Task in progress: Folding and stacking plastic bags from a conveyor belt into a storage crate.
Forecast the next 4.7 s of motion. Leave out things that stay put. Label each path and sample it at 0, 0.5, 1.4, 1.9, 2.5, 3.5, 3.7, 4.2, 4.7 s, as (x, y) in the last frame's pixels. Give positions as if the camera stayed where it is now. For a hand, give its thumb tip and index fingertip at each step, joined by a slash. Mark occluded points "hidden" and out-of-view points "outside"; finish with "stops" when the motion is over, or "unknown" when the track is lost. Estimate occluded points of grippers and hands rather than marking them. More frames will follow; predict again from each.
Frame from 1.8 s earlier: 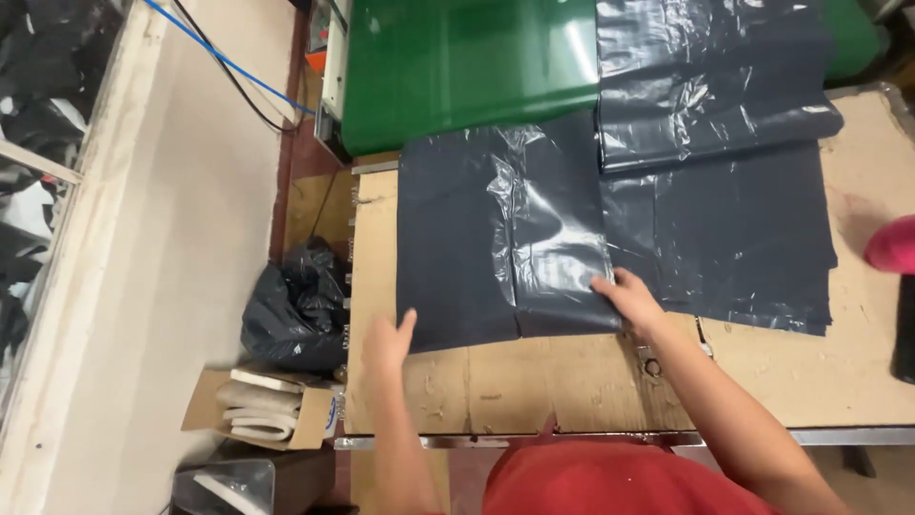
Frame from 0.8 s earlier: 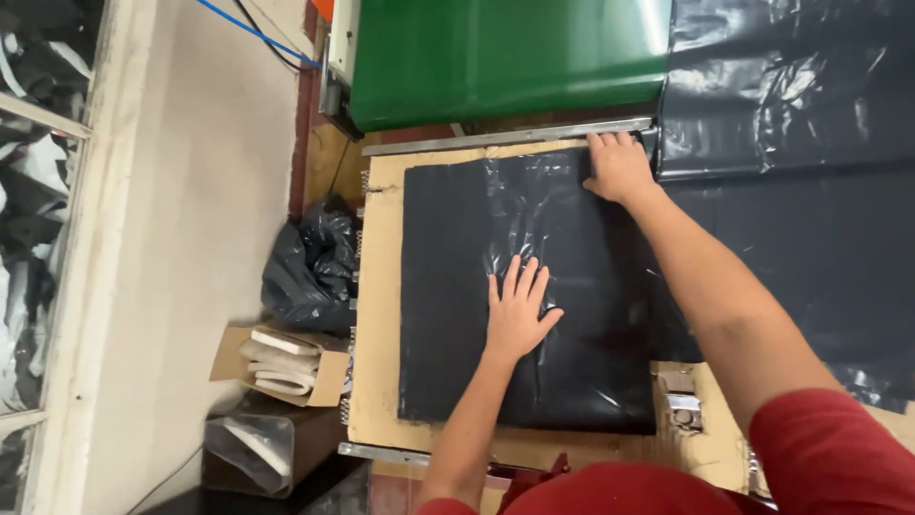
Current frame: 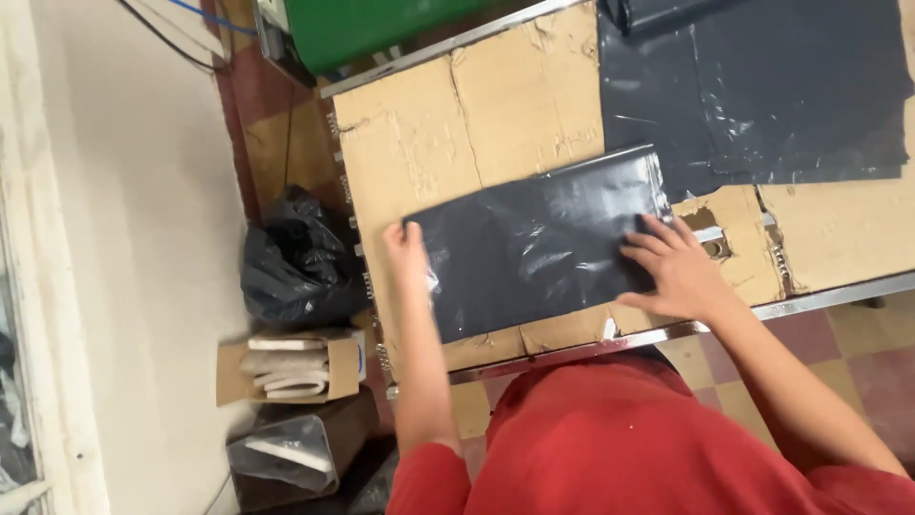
black plastic bag bundle: (536, 243) (534, 251) (542, 236) (444, 250) stops
black plastic bag bundle: (751, 79) (751, 79) (751, 79) (751, 79) (778, 5) (711, 142) (709, 142) (730, 125) (726, 124)
left hand: (421, 228)/(410, 217) (501, 306)/(465, 258) (458, 239)/(456, 244) (578, 196)/(585, 129) (669, 147)/(698, 128) (588, 94)/(560, 96) (565, 100)/(556, 98) (679, 100)/(694, 76) (677, 106)/(684, 99)
right hand: (617, 294)/(619, 252) (578, 211)/(602, 157) (621, 254)/(604, 268) (744, 180)/(744, 170) (704, 192)/(692, 188) (822, 151)/(839, 154) (838, 138)/(854, 137) (814, 39)/(882, 17) outside

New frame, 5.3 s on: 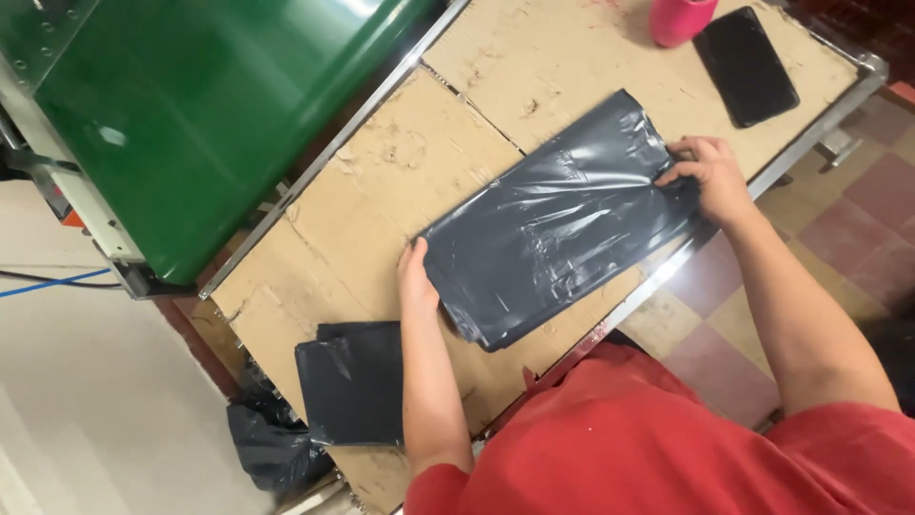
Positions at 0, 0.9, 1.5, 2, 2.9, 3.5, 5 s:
black plastic bag bundle: (555, 222) (565, 226) (622, 228) (623, 244) (511, 301) (335, 419) (484, 379)
left hand: (420, 239)/(420, 236) (536, 344)/(521, 345) (538, 229)/(528, 240) (565, 240)/(552, 239) (306, 395)/(305, 389) (294, 422)/(287, 416) (435, 346)/(428, 340)
right hand: (696, 183)/(660, 184) (563, 325)/(542, 268) (667, 264)/(660, 269) (680, 246)/(711, 230) (558, 274)/(555, 264) (383, 388)/(381, 376) (491, 344)/(477, 311)

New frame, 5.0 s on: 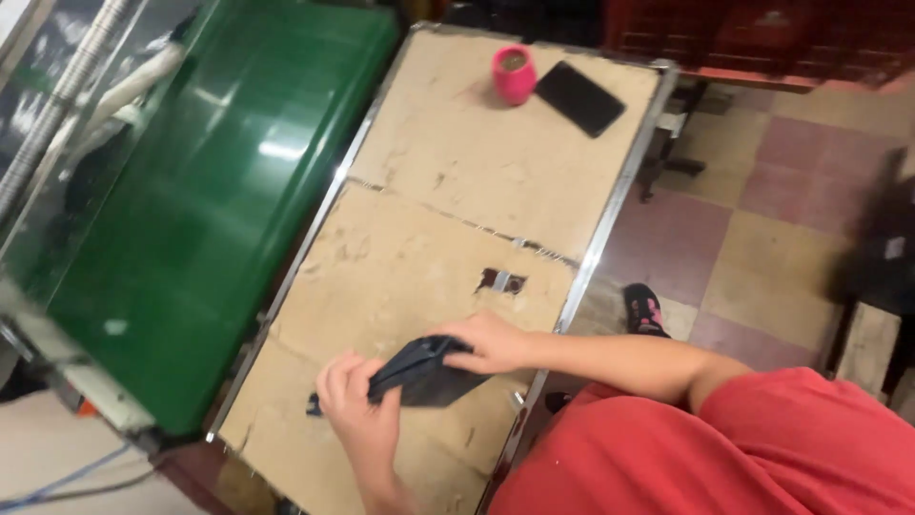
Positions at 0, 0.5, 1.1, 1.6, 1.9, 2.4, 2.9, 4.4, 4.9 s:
black plastic bag bundle: (426, 372) outside outside outside outside outside hidden hidden hidden
pink mate cup with metal straw: (513, 74) (513, 74) (513, 74) (513, 74) (513, 74) (513, 74) (513, 80) (553, 403) (553, 333)
left hand: (393, 370)/(384, 366) (774, 37)/(746, 14) outside outside outside (780, 87)/(776, 71) (626, 256)/(627, 253) (440, 370)/(442, 369) (431, 366)/(432, 366)
right hand: (445, 358)/(426, 336) outside outside outside outside outside (523, 99)/(521, 47) (596, 454)/(503, 360) (593, 378)/(507, 286)

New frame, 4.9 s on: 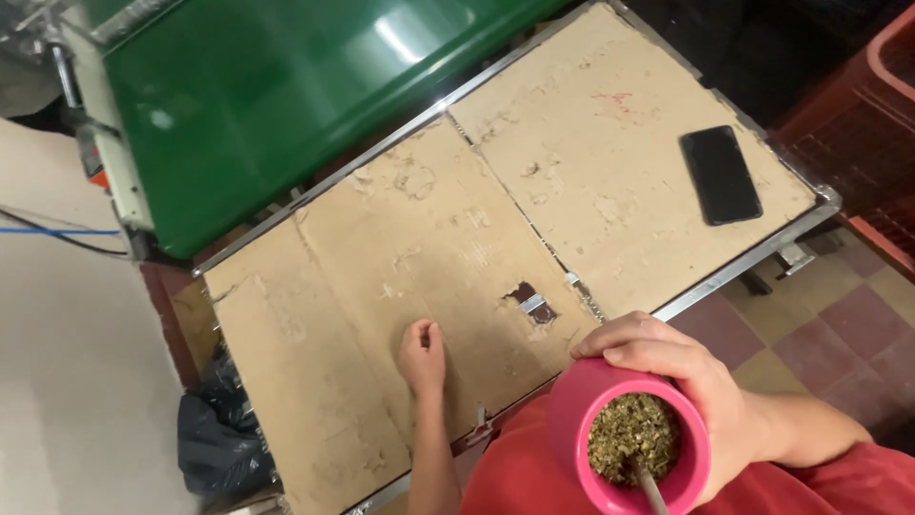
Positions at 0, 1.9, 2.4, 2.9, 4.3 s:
pink mate cup with metal straw: (631, 435) (676, 96) stops
black plastic bag bundle: hidden hidden (309, 303) (337, 292) (363, 285)
right hand: outside/(616, 359) (586, 316)/(582, 343) (462, 275)/(467, 274) (474, 296)/(476, 293) (377, 197)/(377, 184)

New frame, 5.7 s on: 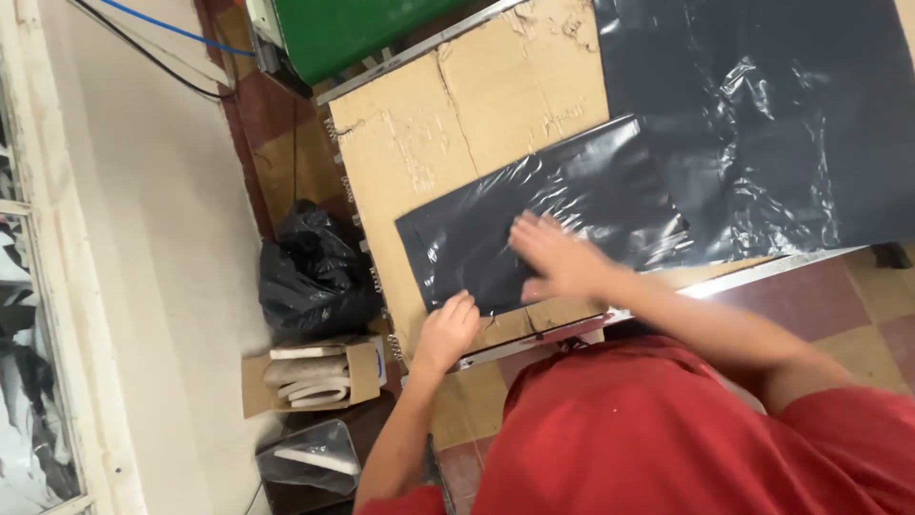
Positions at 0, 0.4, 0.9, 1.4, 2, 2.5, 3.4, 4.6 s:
black plastic bag bundle: (536, 217) (549, 231) (513, 229) (476, 218) stops
black plastic bag bundle: (765, 114) (765, 114) (765, 114) (765, 114) (779, 19) (827, 165) (697, 79) (711, 60)
left hand: (489, 322)/(478, 305) (482, 244)/(490, 256) (450, 228)/(434, 223) (662, 208)/(684, 137) (747, 136)/(748, 124) (720, 186)/(717, 171) (571, 97)/(551, 113) (697, 152)/(694, 109)
right hand: (527, 290)/(517, 226) (574, 292)/(576, 304) (692, 210)/(687, 206) (832, 150)/(865, 139) (704, 220)/(699, 208) outside (836, 70)/(854, 74) (721, 140)/(727, 113)

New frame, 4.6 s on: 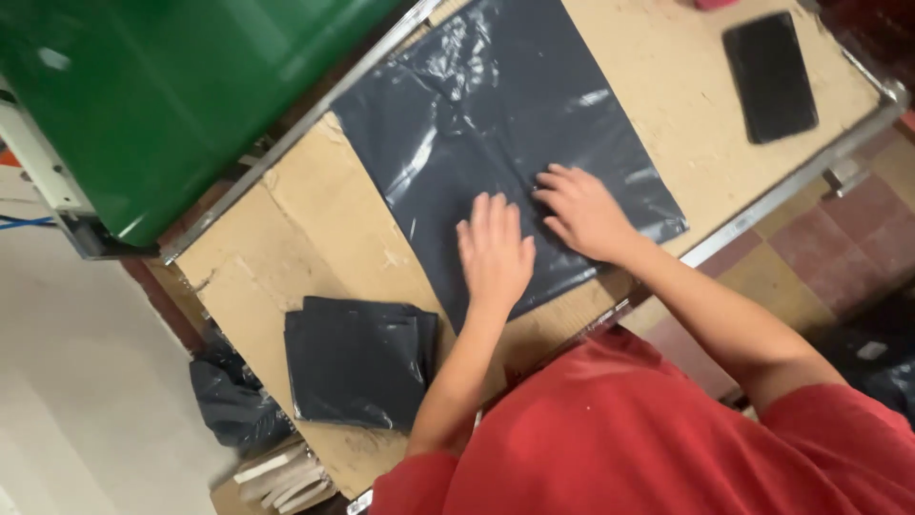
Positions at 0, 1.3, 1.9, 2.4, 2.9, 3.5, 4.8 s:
black plastic bag bundle: (508, 154) (535, 215) (553, 222) (609, 228) (635, 199) (634, 249) (326, 402)
left hand: (526, 241)/(508, 208) (398, 227)/(406, 218) (526, 291)/(485, 247) (578, 232)/(581, 240) (554, 195)/(537, 202) (573, 283)/(547, 279) (281, 386)/(276, 383)
right hand: (549, 211)/(545, 186) (676, 211)/(649, 207) (566, 167)/(575, 116) (617, 308)/(612, 302) (673, 231)/(668, 234) (641, 220)/(653, 188) (384, 375)/(393, 357)

